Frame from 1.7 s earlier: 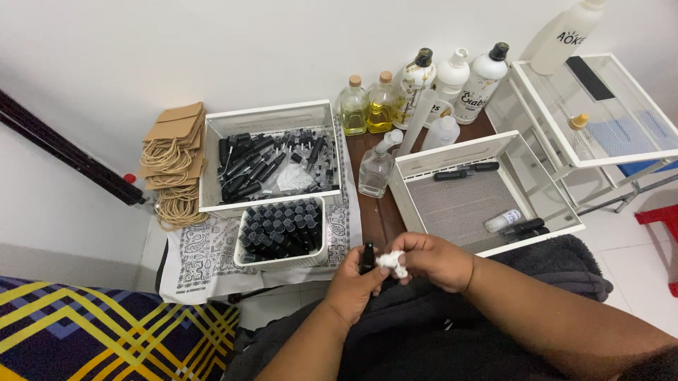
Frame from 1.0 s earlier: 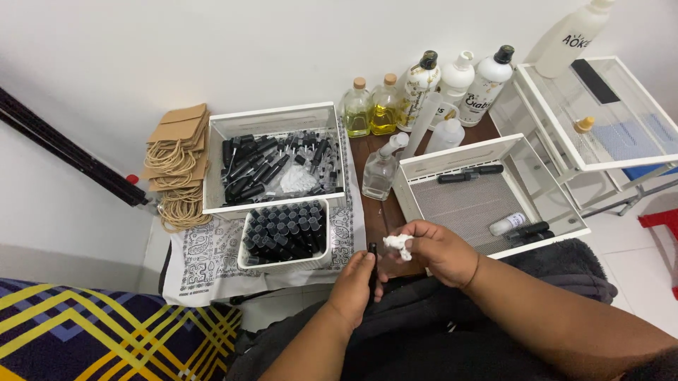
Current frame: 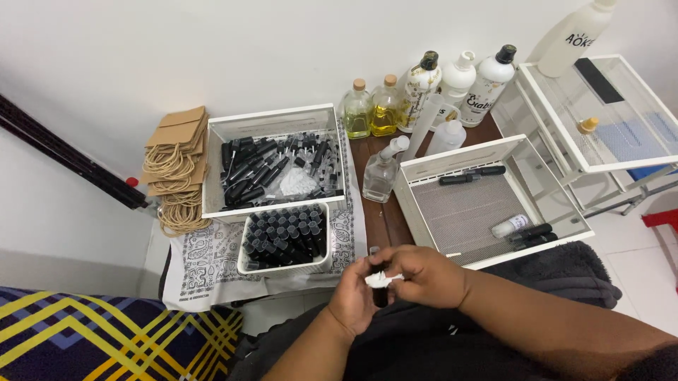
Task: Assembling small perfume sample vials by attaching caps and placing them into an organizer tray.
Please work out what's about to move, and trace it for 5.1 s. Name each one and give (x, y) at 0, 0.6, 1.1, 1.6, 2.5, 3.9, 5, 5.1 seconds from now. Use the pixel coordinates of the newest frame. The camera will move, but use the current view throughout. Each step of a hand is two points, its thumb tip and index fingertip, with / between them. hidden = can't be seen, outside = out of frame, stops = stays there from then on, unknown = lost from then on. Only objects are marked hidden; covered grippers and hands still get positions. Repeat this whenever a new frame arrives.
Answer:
crumpled white tissue: (380, 280) (382, 294) (417, 247) (387, 246) hidden hidden (476, 221) hidden
black perfume vial: (379, 286) (375, 288) (369, 280) (370, 263) (297, 246) hidden hidden hidden
black perfume vial: (532, 232) (532, 232) (532, 232) (532, 232) (532, 232) hidden (474, 219) (454, 248)
small clear bottle with white label: (511, 225) (511, 225) (511, 225) (511, 225) (511, 225) (501, 236) (484, 182) (484, 182)
left hand: (363, 258)/(386, 259) (378, 268)/(379, 276) (356, 255)/(375, 261) (335, 251)/(366, 240) (392, 294)/(383, 293) (382, 278)/(380, 279) (393, 266)/(390, 257) (414, 271)/(403, 254)
right hand: (389, 285)/(389, 278) (391, 293)/(389, 289) (412, 249)/(418, 237) (370, 255)/(375, 251) (297, 250)/(304, 242) (498, 242)/(515, 230) (464, 230)/(460, 219) (444, 255)/(443, 249)

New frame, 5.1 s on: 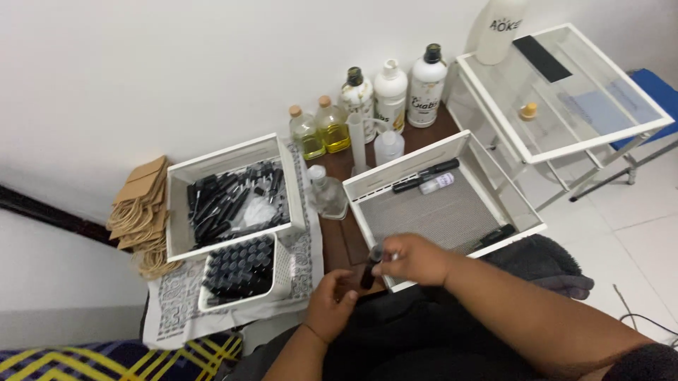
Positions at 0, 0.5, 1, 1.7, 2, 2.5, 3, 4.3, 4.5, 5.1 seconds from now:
crumpled white tissue: hidden hidden hidden hidden hidden (339, 298) (337, 299) (324, 301) (327, 298) (334, 298)
black perfume vial: (371, 269) (343, 313) (331, 320) (312, 332) (309, 321) (314, 319) (311, 319) (306, 315) (307, 314) (299, 301)
left hand: (354, 291)/(348, 273) (356, 315)/(354, 302) (354, 310)/(352, 320) (329, 300)/(343, 296) (328, 297)/(329, 293) (337, 300)/(338, 290) (330, 293)/(331, 295) (318, 287)/(322, 295) stops
right hand: (376, 273)/(376, 267) (350, 291)/(380, 299) (347, 299)/(373, 305) (326, 313)/(315, 303) (329, 309)/(324, 276) (343, 304)/(334, 298) (329, 305)/(324, 306) (332, 302)/(317, 295) (330, 299)/(323, 293) (338, 297)/(335, 296)

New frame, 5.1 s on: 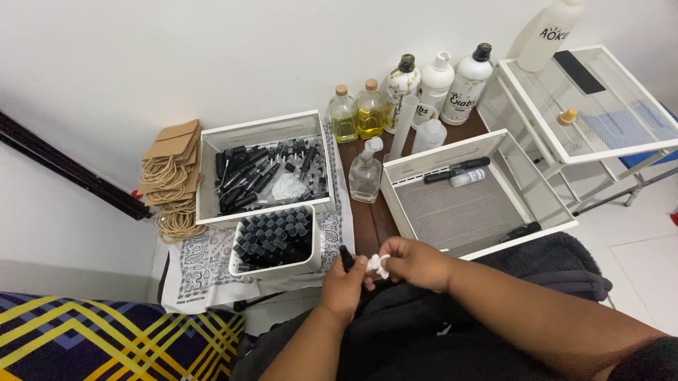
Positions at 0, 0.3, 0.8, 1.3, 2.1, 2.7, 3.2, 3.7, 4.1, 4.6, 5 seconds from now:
crumpled white tissue: (377, 266) (383, 250) (369, 262) (384, 265) hidden hidden hidden (384, 257) (374, 256) (359, 269) (362, 280)
black perfume vial: (349, 262) (347, 270) (352, 271) (348, 269) (364, 274) (371, 275) (364, 278) (357, 282) (353, 281) (364, 276) (362, 276)
left hand: (365, 257)/(362, 263) (350, 251)/(354, 247) (350, 252)/(358, 255) (353, 253)/(348, 251) (365, 258)/(374, 250) (369, 263)/(381, 279) (375, 268)/(379, 269) (351, 256)/(359, 271) (346, 261)/(349, 271) (346, 250)/(380, 249) (348, 247)/(363, 252)
right hand: (383, 264)/(380, 263) (390, 251)/(388, 240) (371, 271)/(361, 253) (392, 257)/(384, 263) (371, 269)/(371, 254) (380, 263)/(375, 266) (377, 283)/(364, 256) (394, 256)/(383, 253) (371, 262)/(367, 256) (370, 272)/(358, 268) (374, 289)/(376, 287)

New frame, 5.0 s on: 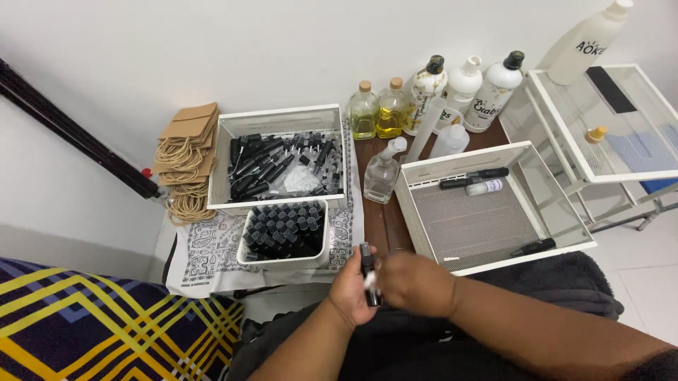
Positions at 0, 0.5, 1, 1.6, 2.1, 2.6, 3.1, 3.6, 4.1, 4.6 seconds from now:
crumpled white tissue: (371, 280) (392, 267) (457, 235) stops
black perfume vial: (370, 276) (379, 285) (279, 232) (272, 237) (266, 240) (261, 242) (279, 242) (299, 243) (294, 238) (292, 242)
left hand: (358, 246)/(373, 252) (359, 257)/(383, 262) (293, 228)/(283, 226) (284, 234)/(274, 228) (263, 258)/(250, 263) (269, 245)/(257, 239) (268, 230)/(265, 244) (304, 245)/(301, 256) (304, 239)/(296, 249) (305, 240)/(296, 242)
right hand: (382, 290)/(384, 288) (400, 273)/(397, 270) (461, 242)/(458, 235) stops

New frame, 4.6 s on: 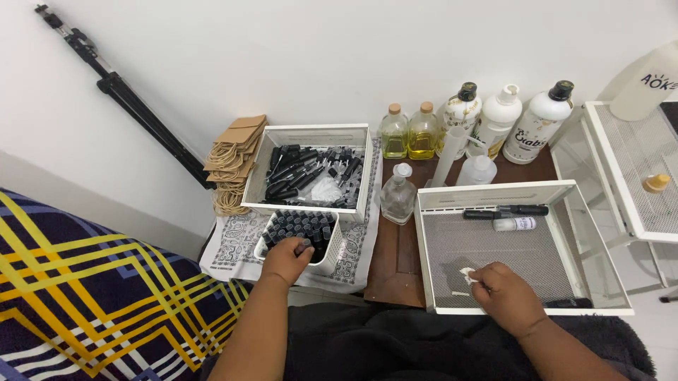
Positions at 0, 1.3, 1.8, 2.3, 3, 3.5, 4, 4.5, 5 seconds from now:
crumpled white tissue: (468, 275) (491, 265) hidden hidden hidden hidden (343, 284) (338, 293) (348, 280)
black perfume vial: (484, 214) (484, 214) (484, 214) (477, 223) (369, 301) (366, 281) (363, 263) (364, 270) (366, 276)
left hand: (312, 249)/(306, 248) (284, 251)/(289, 255) (349, 285)/(353, 279) (373, 295)/(380, 289) (364, 296)/(375, 285) (345, 267)/(371, 283) (349, 260)/(364, 257) (351, 258)/(360, 258) (353, 258)/(367, 265)
right hand: (475, 285)/(470, 274) (497, 248)/(487, 257) (489, 221)/(497, 200) (493, 227)/(487, 223) (374, 286)/(385, 278) (343, 303)/(358, 305) (336, 297)/(345, 290) (344, 301)/(349, 299) (359, 289)/(350, 279)

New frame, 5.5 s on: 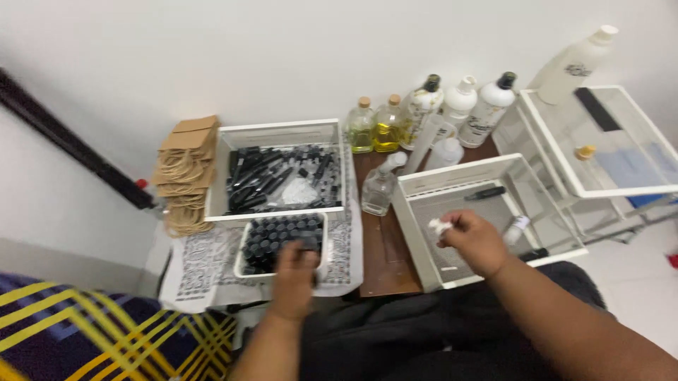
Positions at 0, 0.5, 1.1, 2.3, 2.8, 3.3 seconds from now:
crumpled white tissue: (439, 228) hidden hidden hidden (380, 273) (377, 268)
black perfume vial: (300, 257) (256, 261) (254, 255) hidden hidden hidden
black perfume vial: (486, 193) (486, 193) (476, 207) (388, 278) (381, 263) (381, 266)
left hand: (311, 256)/(307, 244) (268, 259)/(255, 268) (272, 256)/(242, 251) (391, 279)/(396, 273) (381, 265)/(384, 258) (376, 266)/(385, 261)
right hand: (444, 234)/(442, 223) (498, 197)/(502, 201) (484, 204)/(478, 202) (420, 271)/(412, 264) (387, 277)/(374, 269) (384, 276)/(378, 271)

